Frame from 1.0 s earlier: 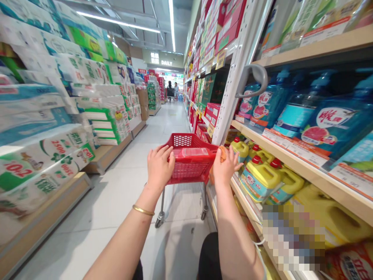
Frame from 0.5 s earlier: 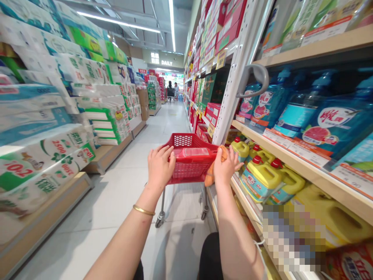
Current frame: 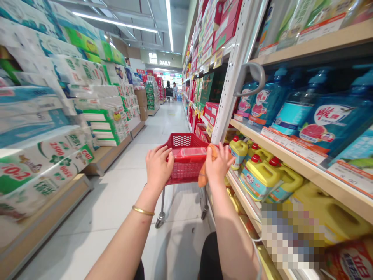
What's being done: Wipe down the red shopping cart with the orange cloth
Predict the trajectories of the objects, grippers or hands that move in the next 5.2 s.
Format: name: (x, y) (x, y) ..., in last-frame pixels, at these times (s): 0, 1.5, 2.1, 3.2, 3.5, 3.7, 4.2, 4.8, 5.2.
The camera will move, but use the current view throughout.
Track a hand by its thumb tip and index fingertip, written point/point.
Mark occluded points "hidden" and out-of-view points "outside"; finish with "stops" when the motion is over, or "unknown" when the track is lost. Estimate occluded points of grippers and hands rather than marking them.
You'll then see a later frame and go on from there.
orange cloth: (208, 166) (198, 163) (204, 166) (201, 167) (203, 161) (195, 167) (197, 165) (206, 167) (196, 163)
right hand: (208, 150)/(209, 146) (190, 155)/(191, 148) (202, 152)/(204, 147) (199, 153)/(200, 148) (188, 157)/(190, 150) (194, 154)/(195, 147) (190, 156)/(190, 149) (208, 150)/(209, 146) (184, 159)/(185, 150)

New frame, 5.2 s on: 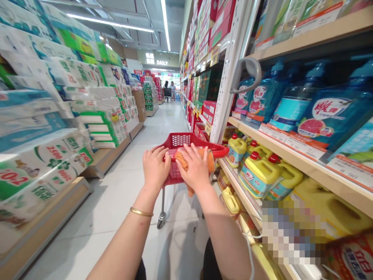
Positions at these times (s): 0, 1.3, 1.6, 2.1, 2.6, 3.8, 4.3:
orange cloth: (194, 162) (211, 165) (193, 161) (196, 160) (193, 162) (196, 167) (194, 164)
right hand: (182, 158)/(182, 149) (215, 148)/(216, 144) (180, 159)/(181, 149) (183, 157)/(184, 149) (181, 159)/(182, 150) (200, 152)/(201, 146) (189, 155)/(190, 148)

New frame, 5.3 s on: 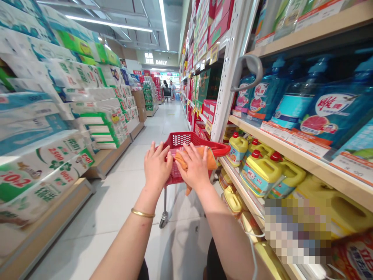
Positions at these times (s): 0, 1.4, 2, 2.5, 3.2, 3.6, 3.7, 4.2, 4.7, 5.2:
orange cloth: (196, 159) (210, 165) (213, 163) (208, 165) (211, 153) (204, 165) (212, 164) (213, 164) (205, 165) (198, 164)
right hand: (180, 159)/(180, 150) (213, 148)/(215, 144) (217, 148)/(218, 144) (212, 149)/(214, 144) (206, 151)/(208, 146) (209, 149)/(210, 145) (218, 148)/(219, 145) (218, 148)/(221, 145) (206, 150)/(210, 143) (195, 153)/(196, 145)

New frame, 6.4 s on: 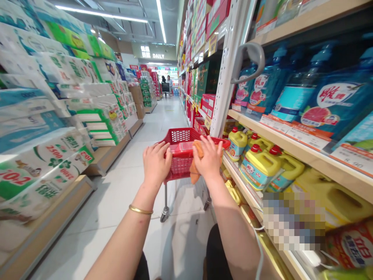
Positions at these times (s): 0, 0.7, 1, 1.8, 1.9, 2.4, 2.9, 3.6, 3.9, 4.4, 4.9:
orange cloth: (197, 161) (207, 160) (197, 157) (207, 161) (211, 158) (207, 160) (196, 161) (207, 160) (197, 157) (202, 157) (210, 149)
left hand: (169, 149)/(171, 145) (170, 149)/(172, 145) (168, 149)/(171, 146) (169, 149)/(172, 144) (169, 149)/(171, 143) (170, 149)/(169, 140) (171, 149)/(169, 139) (180, 149)/(179, 140) stops
right hand: (197, 148)/(198, 141) (213, 143)/(214, 139) (183, 154)/(183, 144) (212, 144)/(213, 138) (217, 144)/(219, 138) (212, 144)/(214, 138) (197, 147)/(198, 139) (210, 145)/(212, 137) (186, 151)/(186, 142) (192, 150)/(193, 140) (204, 146)/(207, 137)

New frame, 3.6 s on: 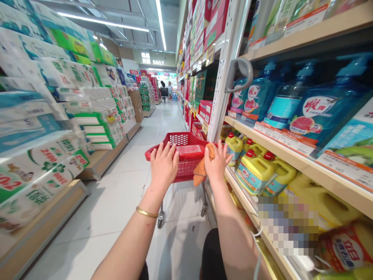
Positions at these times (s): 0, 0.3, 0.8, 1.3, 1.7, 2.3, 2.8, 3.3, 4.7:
orange cloth: (203, 165) (193, 162) (198, 162) (206, 154) (207, 163) (203, 159) (200, 158) (206, 153) (196, 157)
right hand: (206, 150)/(208, 142) (183, 156)/(183, 147) (189, 154)/(190, 145) (201, 151)/(203, 142) (214, 148)/(215, 143) (203, 149)/(205, 142) (203, 144)/(205, 138) (205, 143)/(207, 138) (201, 144)/(204, 138)

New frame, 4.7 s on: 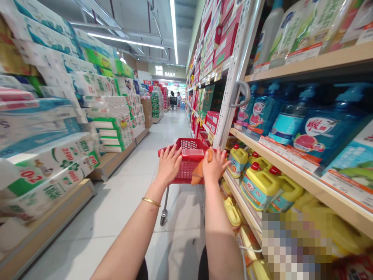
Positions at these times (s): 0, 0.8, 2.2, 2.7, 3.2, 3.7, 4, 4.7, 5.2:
orange cloth: (202, 166) (206, 161) (212, 162) (209, 164) (210, 163) (209, 165) (193, 167) (206, 165) (203, 166)
right hand: (207, 154)/(210, 148) (197, 156)/(199, 147) (204, 155)/(206, 148) (199, 156)/(200, 149) (205, 154)/(207, 148) (209, 155)/(213, 149) (190, 157)/(191, 148) (213, 154)/(216, 149) (211, 156)/(215, 149)

